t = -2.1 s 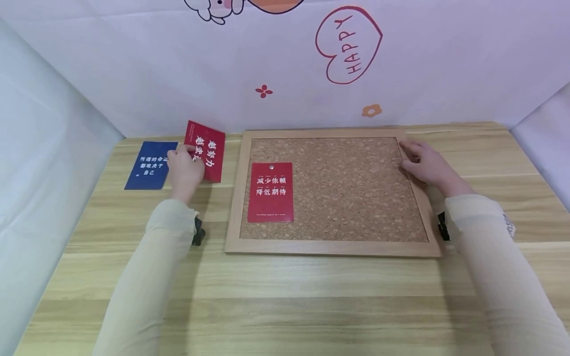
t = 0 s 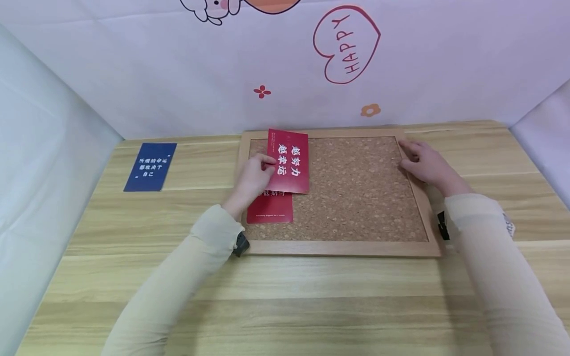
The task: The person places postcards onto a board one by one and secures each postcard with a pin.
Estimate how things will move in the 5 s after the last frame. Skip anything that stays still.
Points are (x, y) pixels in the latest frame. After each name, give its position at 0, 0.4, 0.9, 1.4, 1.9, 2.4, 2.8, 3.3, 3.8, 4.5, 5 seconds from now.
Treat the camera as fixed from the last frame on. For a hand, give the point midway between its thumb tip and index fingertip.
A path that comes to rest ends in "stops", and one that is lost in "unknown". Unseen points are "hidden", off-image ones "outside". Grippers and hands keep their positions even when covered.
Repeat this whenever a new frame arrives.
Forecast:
red postcard reading 越努力越幸运: (288, 161) (300, 166) (308, 172) (310, 176) (311, 178) (315, 180) stops
left hand: (281, 164) (293, 171) (302, 177) (304, 180) (305, 182) (308, 184) (309, 184) (304, 176) (305, 178) (309, 181) (313, 182)

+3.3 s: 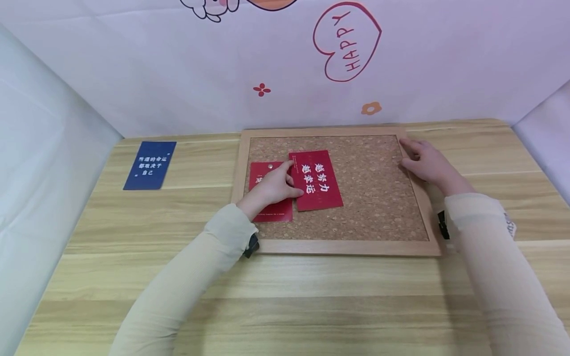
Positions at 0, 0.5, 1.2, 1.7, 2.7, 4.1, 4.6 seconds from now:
left hand: (304, 175) (305, 176) (309, 180) (313, 181) (313, 181) (313, 185) (310, 189)

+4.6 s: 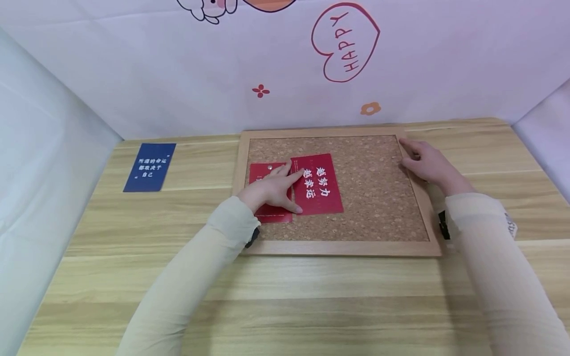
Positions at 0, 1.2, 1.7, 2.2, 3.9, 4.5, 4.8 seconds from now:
small metal push pin: hidden (427, 180) (427, 180) (427, 180) (428, 180) (430, 158) (413, 150)

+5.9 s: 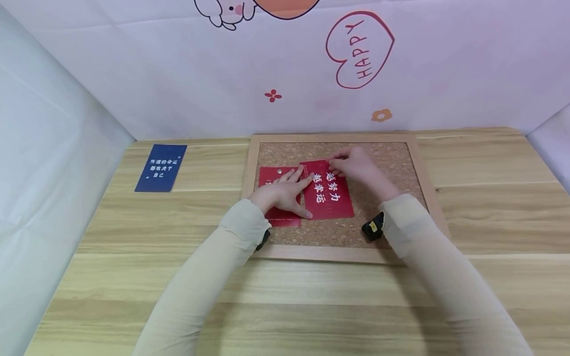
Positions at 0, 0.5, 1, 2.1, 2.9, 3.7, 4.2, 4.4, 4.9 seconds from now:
small metal push pin: (330, 167) (314, 169) stops
right hand: (335, 161) (319, 165) (318, 164) (322, 158) stops

